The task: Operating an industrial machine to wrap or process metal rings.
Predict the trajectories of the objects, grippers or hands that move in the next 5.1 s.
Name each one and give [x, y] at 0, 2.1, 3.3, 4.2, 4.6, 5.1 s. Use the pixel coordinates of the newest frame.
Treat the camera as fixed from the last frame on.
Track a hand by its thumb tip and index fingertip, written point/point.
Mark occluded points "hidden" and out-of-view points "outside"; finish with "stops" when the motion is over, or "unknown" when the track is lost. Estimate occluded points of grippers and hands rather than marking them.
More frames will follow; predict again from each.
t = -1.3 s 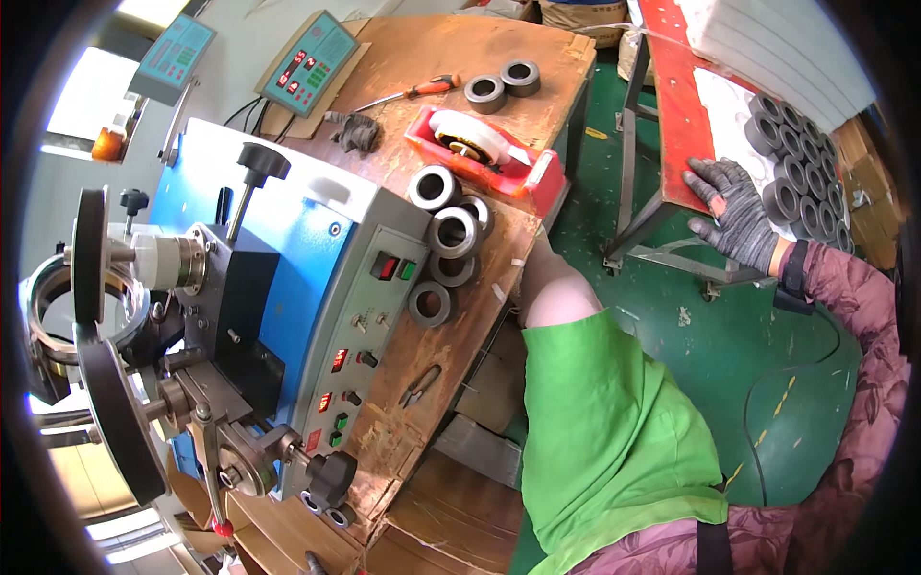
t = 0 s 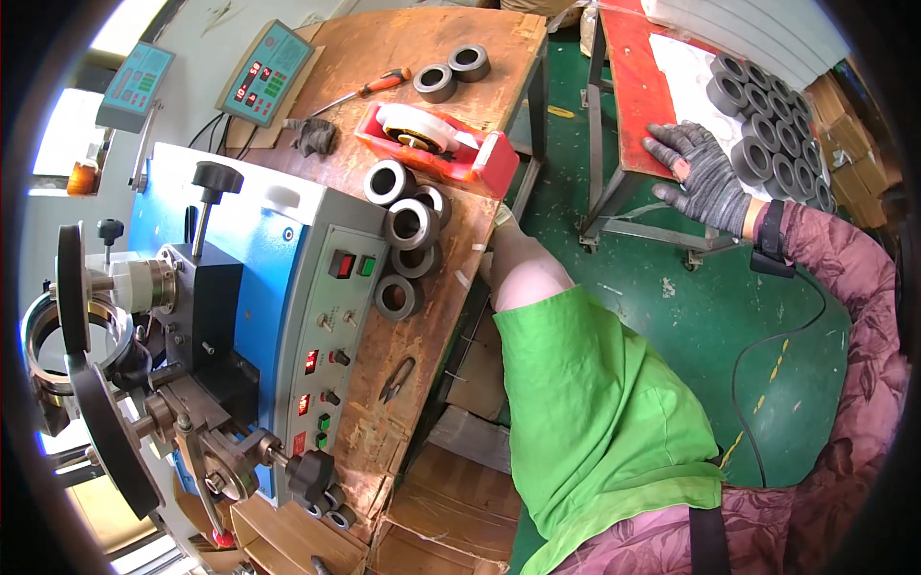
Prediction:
left hand: [318, 562]/[316, 569] [316, 572]/outside [318, 549]/[322, 563] [336, 448]/[267, 449] [339, 429]/[282, 433] [332, 427]/[282, 432]
right hand: [664, 190]/[651, 139] [647, 185]/[638, 137] [668, 190]/[658, 140] [510, 361]/[469, 334] [447, 384]/[425, 349] [458, 409]/[431, 374]

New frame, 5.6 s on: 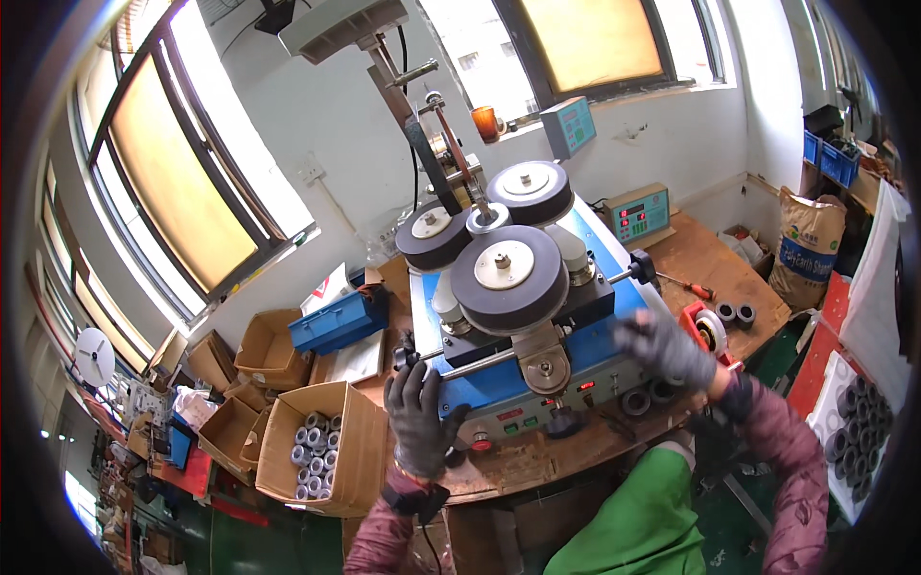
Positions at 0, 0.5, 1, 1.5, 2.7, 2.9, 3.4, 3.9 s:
tape-wrapped metal ring: [488, 218] [489, 221] [485, 226] [490, 226] [487, 228] [490, 227] [510, 267] [639, 566]
red-knobbed lever with roller arm: [469, 368] [474, 371] [547, 463] stops
left hand: [465, 406]/[435, 371] [461, 388]/[440, 403] [407, 267]/[475, 284] [485, 211]/[508, 248] [490, 222]/[505, 239] [498, 225]/[510, 246] [514, 265]/[511, 247] outside/[640, 541]
right hand: [614, 352]/[613, 333] [509, 221]/[504, 211] [502, 225]/[503, 247] [505, 229]/[507, 238] [476, 189]/[476, 187] [478, 192]/[477, 188] [540, 232]/[544, 249] [696, 324]/[674, 333]

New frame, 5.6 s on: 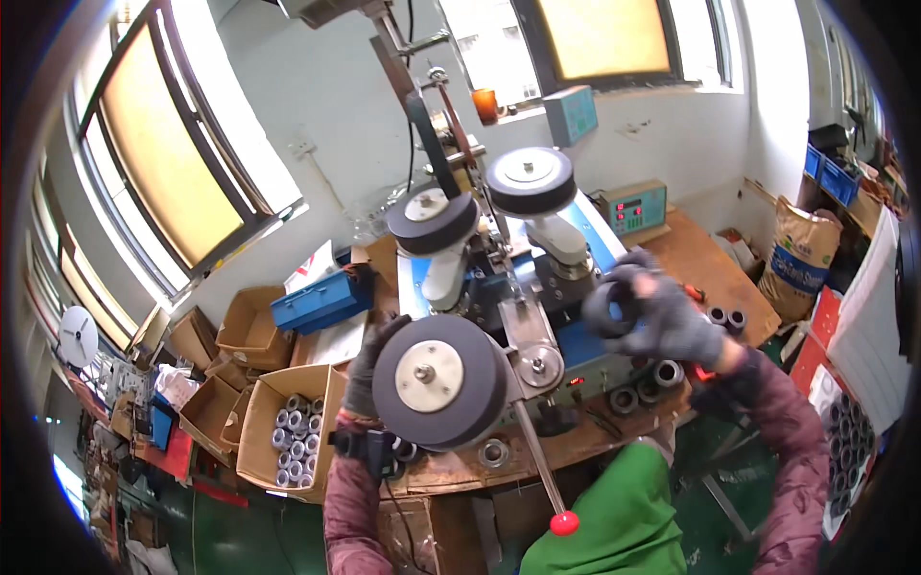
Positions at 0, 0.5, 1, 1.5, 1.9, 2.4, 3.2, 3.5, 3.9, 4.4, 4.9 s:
dark gray metal ring: [612, 309] [500, 224] [495, 205] [496, 212] [492, 208] [499, 207] stops
red-knobbed lever with roller arm: [541, 463] [541, 463] [541, 463] [541, 463] [522, 451] [456, 362] [462, 359] [474, 351] [468, 350] [454, 360] [454, 360]
left hand: [375, 331]/[405, 324] [452, 269]/[501, 273] [489, 213]/[542, 221] [428, 283]/[472, 283] [505, 494]/[552, 491] [428, 346]/[430, 360] [409, 359]/[411, 352] [430, 353]/[426, 349] [421, 351]/[421, 343] [531, 375]/[539, 347] [475, 216]/[476, 203]
right hand: [613, 344]/[610, 278] [501, 251]/[508, 196] [502, 235]/[502, 182] [522, 231]/[505, 191] [523, 220]/[497, 191] [527, 208]/[504, 195] outside outside outside/[437, 6] [560, 384]/[549, 378] [599, 365]/[589, 360]

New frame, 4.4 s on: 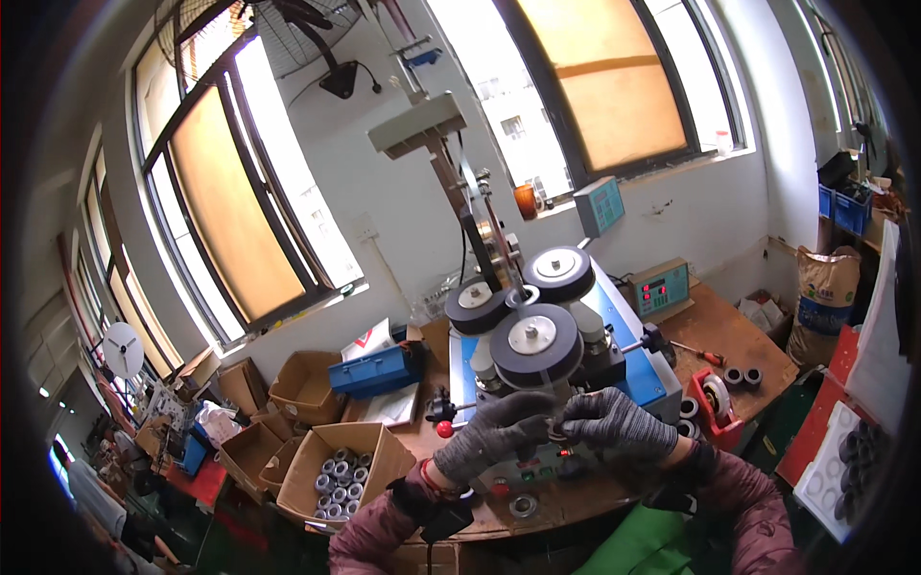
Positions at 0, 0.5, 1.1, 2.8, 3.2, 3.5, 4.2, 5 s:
left hand: [543, 423]/[552, 405] [508, 308]/[510, 298] [513, 301]/[513, 298] [552, 436]/[548, 401] [658, 437]/[655, 411] [662, 430]/[658, 401] [639, 503]/[646, 487] [630, 498]/[628, 483]
right hand: [567, 431]/[559, 428] [602, 419]/[595, 417] [625, 419]/[619, 419] [532, 273]/[532, 268] [530, 272]/[527, 267] [529, 273]/[532, 265] [543, 274]/[545, 266] [540, 274]/[541, 268]

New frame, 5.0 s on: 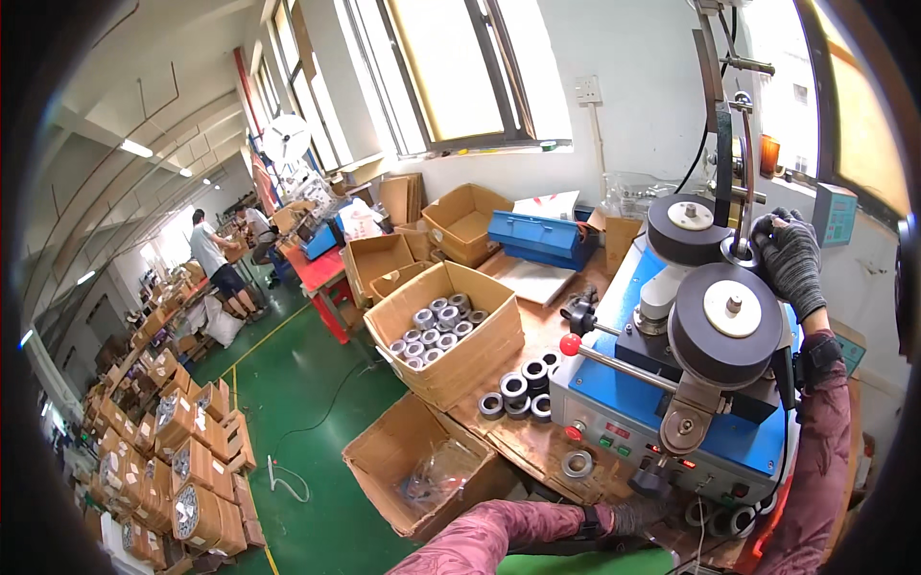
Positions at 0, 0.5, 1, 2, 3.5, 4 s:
small black snips: hidden hidden hidden hidden [646, 573] outside
left hand: [654, 527]/[666, 513] [661, 511]/[665, 502] [660, 515]/[662, 508] [649, 514]/[661, 504] [620, 573]/[641, 567] [575, 477]/[588, 456]
right hand: [761, 239]/[765, 233] [760, 236]/[764, 228] [766, 240]/[769, 233] [749, 235]/[755, 233] outside/[641, 561] outside

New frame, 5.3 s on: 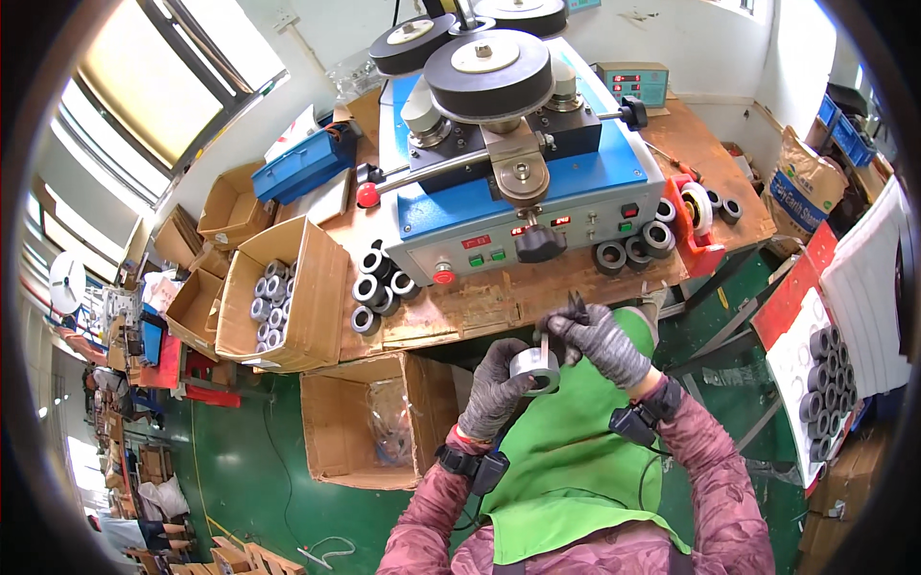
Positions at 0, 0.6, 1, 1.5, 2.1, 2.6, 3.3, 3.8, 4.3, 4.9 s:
tape-wrapped metal ring: [534, 371] [498, 357] [290, 447] [370, 436] [379, 435] [381, 431] [513, 311] stops
small black snips: [577, 309] [554, 323] [505, 322] [411, 420] [398, 428] [541, 291] [559, 289] stops
long strip of clear wrapping film: [544, 345] [523, 348] [439, 373] [394, 420] [393, 408] hidden hidden hidden hidden hidden
piece of white adhesive tape: hidden hidden hidden hidden hidden hidden hidden [709, 254] [708, 254] [680, 300]
left hand: [531, 378]/[520, 349] [500, 371]/[510, 361] [291, 459]/[288, 459] [366, 440]/[373, 433] [383, 435]/[388, 435] [368, 434]/[376, 426] [497, 302]/[503, 303] [497, 306]/[502, 306] [506, 304]/[510, 302] [507, 311]/[510, 308]
right hand: [552, 326]/[542, 327] [531, 329]/[521, 332] [477, 336]/[473, 336] [412, 418]/[422, 430] [399, 420]/[404, 436] [535, 294]/[546, 283] [715, 240]/[723, 236] [717, 272]/[718, 277] [712, 250]/[709, 273] [687, 304]/[687, 311]

